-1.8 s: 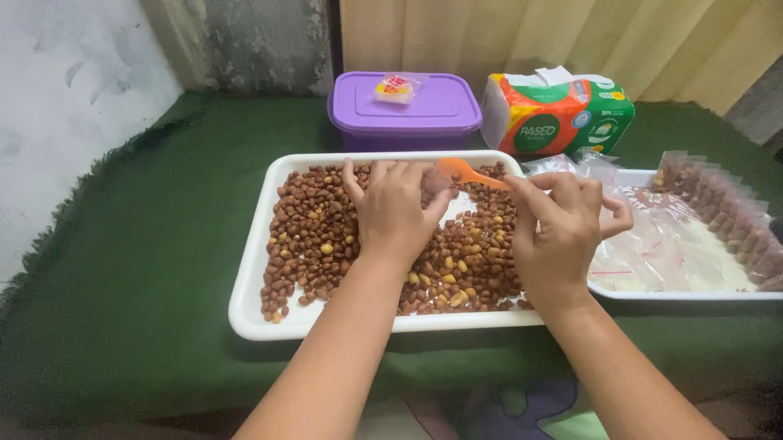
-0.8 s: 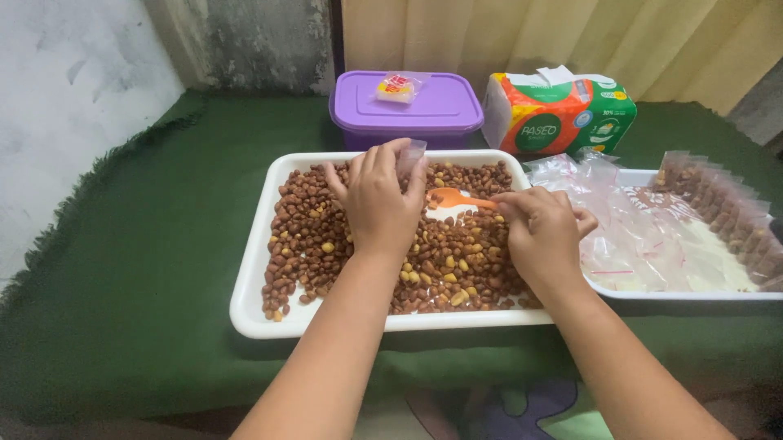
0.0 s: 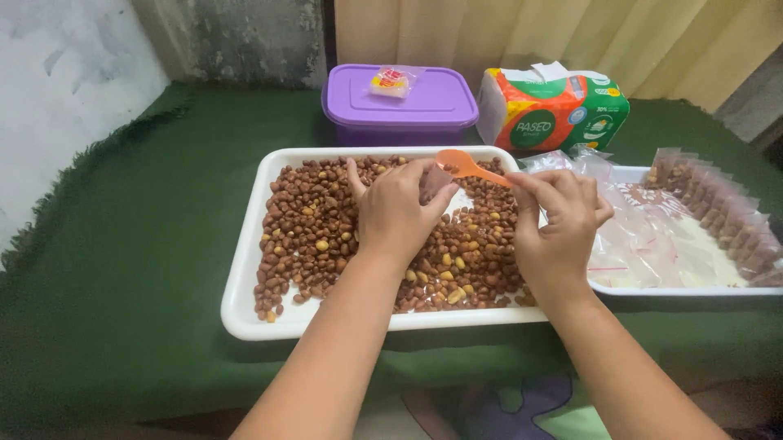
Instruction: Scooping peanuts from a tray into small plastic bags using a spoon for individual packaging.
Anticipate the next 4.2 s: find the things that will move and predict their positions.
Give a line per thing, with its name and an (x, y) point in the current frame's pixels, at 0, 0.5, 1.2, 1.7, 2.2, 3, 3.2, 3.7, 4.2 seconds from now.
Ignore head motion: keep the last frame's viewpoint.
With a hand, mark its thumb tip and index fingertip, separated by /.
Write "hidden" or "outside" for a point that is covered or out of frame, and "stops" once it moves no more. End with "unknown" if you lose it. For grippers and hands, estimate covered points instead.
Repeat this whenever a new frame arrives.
orange plastic spoon: (471, 169) (472, 183) (459, 211) (444, 215) (456, 200) (483, 170) (480, 171) (471, 169) (471, 167)
small clear plastic bag: (434, 182) (423, 167) (420, 161) (420, 162) (419, 160) (436, 182) stops
left hand: (455, 189)/(434, 165) (442, 173)/(419, 148) (440, 167)/(415, 143) (438, 169)/(415, 143) (440, 164)/(414, 140) (452, 189)/(433, 170) (448, 189)/(432, 167) (448, 190)/(427, 164) (447, 188)/(427, 161)
right hand: (517, 184)/(506, 180) (516, 192)/(506, 189) (504, 210)/(491, 211) (476, 214)/(467, 214) (491, 203)/(489, 204) (516, 182)/(516, 182) (514, 183)/(512, 183) stops

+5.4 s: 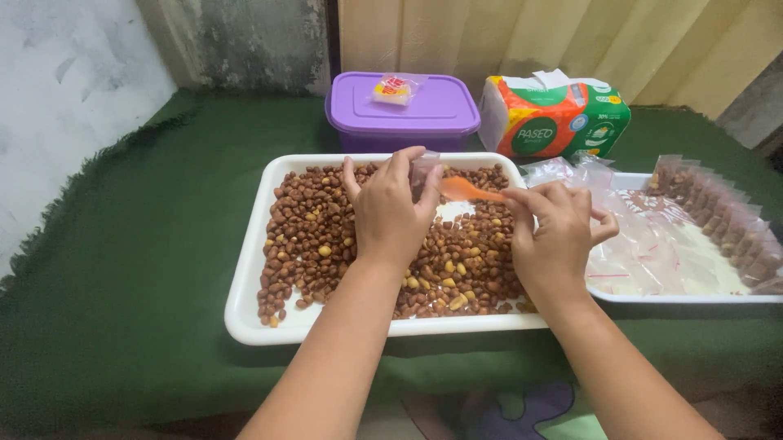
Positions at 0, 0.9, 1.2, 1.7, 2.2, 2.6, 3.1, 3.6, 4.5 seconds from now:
orange plastic spoon: (471, 192) (471, 202) (472, 202) (465, 213) (450, 221) (457, 208) (486, 180) (481, 179) (481, 176)
small clear plastic bag: (422, 172) (425, 173) (425, 173) (426, 172) (426, 172) (424, 170) (426, 172) (436, 184) (439, 185)
left hand: (442, 169)/(422, 156) (443, 173)/(422, 154) (445, 175)/(422, 153) (445, 174)/(422, 153) (444, 173)/(423, 152) (444, 171)/(421, 150) (444, 177)/(423, 152) (449, 195)/(431, 170) (452, 198)/(437, 172)
right hand: (514, 198)/(507, 195) (511, 203)/(511, 203) (512, 203)/(512, 203) (509, 213)/(503, 212) (482, 222)/(481, 222) (493, 211)/(490, 211) (524, 191)/(521, 195) (518, 188)/(517, 191) (522, 185)/(519, 188)

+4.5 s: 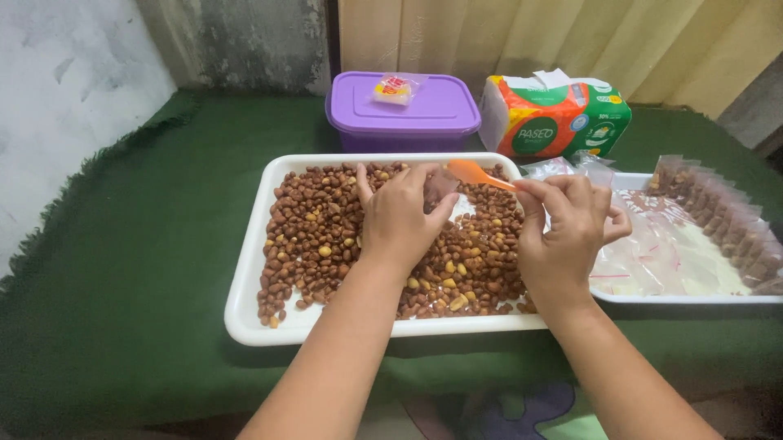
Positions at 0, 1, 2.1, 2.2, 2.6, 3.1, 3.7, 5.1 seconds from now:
orange plastic spoon: (481, 176) (453, 222) (492, 178) (489, 179) (484, 182) (483, 181) (480, 177) (476, 194)
small clear plastic bag: (439, 186) (429, 174) (438, 187) (439, 187) (440, 189) (440, 189) (440, 188) (423, 177)
left hand: (452, 198)/(437, 172) (445, 177)/(428, 156) (451, 195)/(436, 173) (451, 196)/(436, 174) (452, 199)/(439, 175) (453, 200)/(440, 173) (452, 200)/(440, 176) (439, 178)/(422, 155)
right hand: (522, 186)/(519, 188) (487, 225)/(476, 224) (527, 190)/(525, 192) (524, 188)/(521, 191) (519, 189)/(518, 191) (522, 189)/(517, 190) (522, 186)/(514, 187) (510, 202)/(504, 203)

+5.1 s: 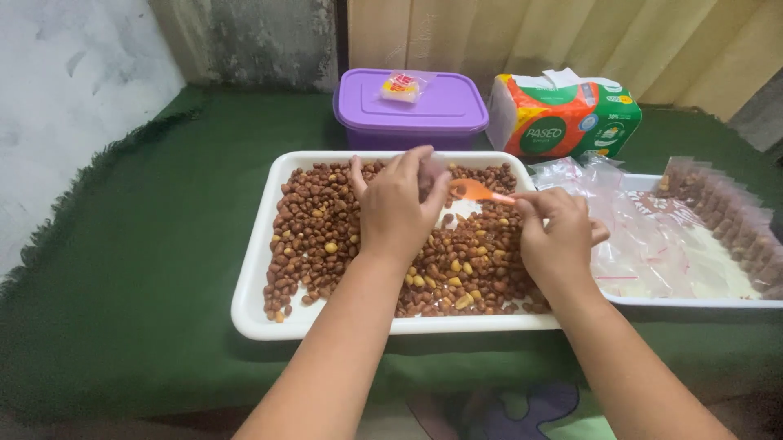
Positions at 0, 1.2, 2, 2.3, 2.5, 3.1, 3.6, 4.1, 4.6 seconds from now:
orange plastic spoon: (483, 193) (472, 208) (482, 196) (502, 174) (484, 178) (476, 218) (506, 217) stops
small clear plastic bag: (431, 175) (430, 170) (431, 179) (454, 192) (452, 190) (454, 186) (472, 206) (483, 201) (488, 200)
left hand: (446, 176)/(430, 153) (447, 175)/(428, 147) (449, 175)/(431, 151) (465, 199)/(451, 158) (463, 198)/(449, 156) (475, 195)/(458, 148) (484, 232)/(495, 167) (483, 225)/(490, 178) (477, 212)/(491, 197)
right hand: (517, 201)/(511, 203) (507, 210)/(504, 209) (516, 201)/(513, 201) (537, 184)/(532, 185) (525, 186)/(519, 184) (512, 195)/(512, 192) (481, 210)/(483, 205) (494, 200)/(494, 196) (491, 202)/(495, 189)

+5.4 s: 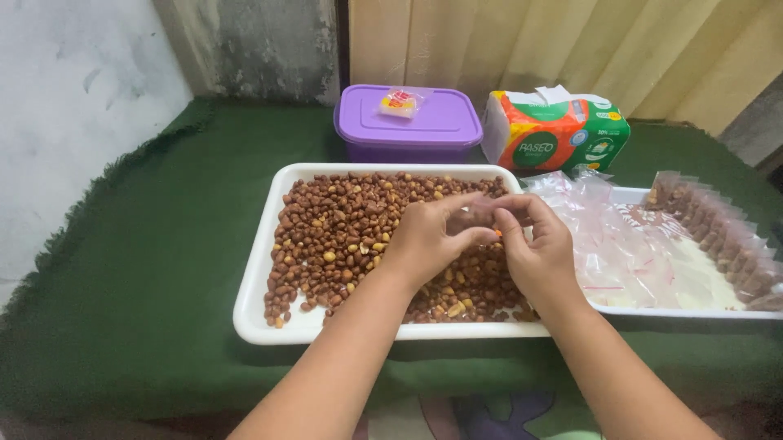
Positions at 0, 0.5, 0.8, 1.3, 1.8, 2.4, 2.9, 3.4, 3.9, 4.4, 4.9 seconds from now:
small clear plastic bag: (475, 216) (477, 213) (475, 215) (481, 215) (480, 215) (487, 212) (478, 212) (478, 214) (478, 216) (480, 211) (512, 209)
left hand: (496, 230)/(487, 195) (492, 231)/(487, 196) (482, 237)/(488, 197) (495, 238)/(482, 177) (489, 222)/(488, 212) (482, 214)/(481, 211) (474, 210)/(474, 204) (477, 205)/(476, 203) (481, 205)/(476, 207) (470, 202)/(466, 206) (513, 209)/(503, 200)
right hand: (498, 207)/(491, 203) (498, 209)/(494, 207) (496, 209)/(491, 207) (505, 208)/(499, 216) (496, 205)/(492, 214) (494, 208)/(493, 208) (459, 226)/(463, 213) (465, 225)/(470, 210) (472, 224)/(468, 220) (494, 208)/(488, 206) (522, 198)/(517, 204)

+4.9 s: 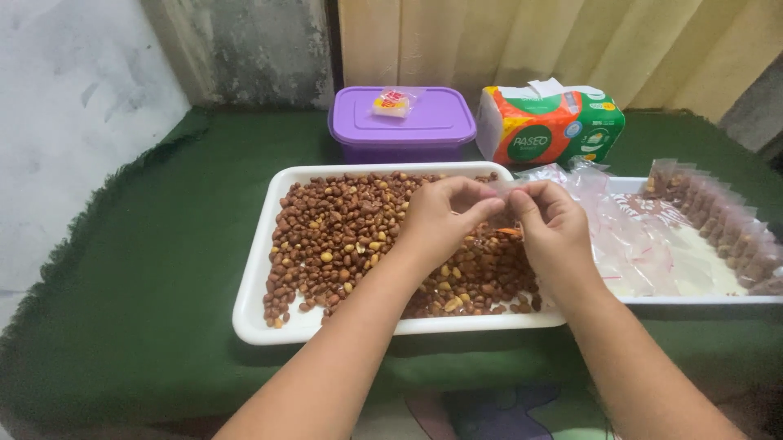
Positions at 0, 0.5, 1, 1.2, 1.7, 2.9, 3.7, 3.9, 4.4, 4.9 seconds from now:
small clear plastic bag: (503, 203) (535, 178) (505, 164) (505, 169) (511, 167) hidden hidden hidden hidden hidden
small clear plastic bag: hidden hidden hidden hidden hidden (482, 228) (478, 216) (475, 213) (474, 218) (474, 221)
left hand: (504, 203)/(494, 195) (524, 167)/(525, 163) (493, 153)/(494, 150) (498, 156)/(497, 154) (496, 152)/(494, 144) (477, 222)/(477, 207) (478, 249)/(468, 188) (478, 247)/(468, 193) (477, 241)/(471, 201) (476, 244)/(473, 198)
right hand: (513, 192)/(508, 197) (558, 173)/(551, 163) (516, 181)/(516, 160) (512, 177)/(513, 159) (532, 194)/(523, 173) (487, 226)/(488, 218) (490, 224)/(500, 225) (488, 225)/(496, 225) (487, 227)/(495, 229) (482, 230)/(485, 229)

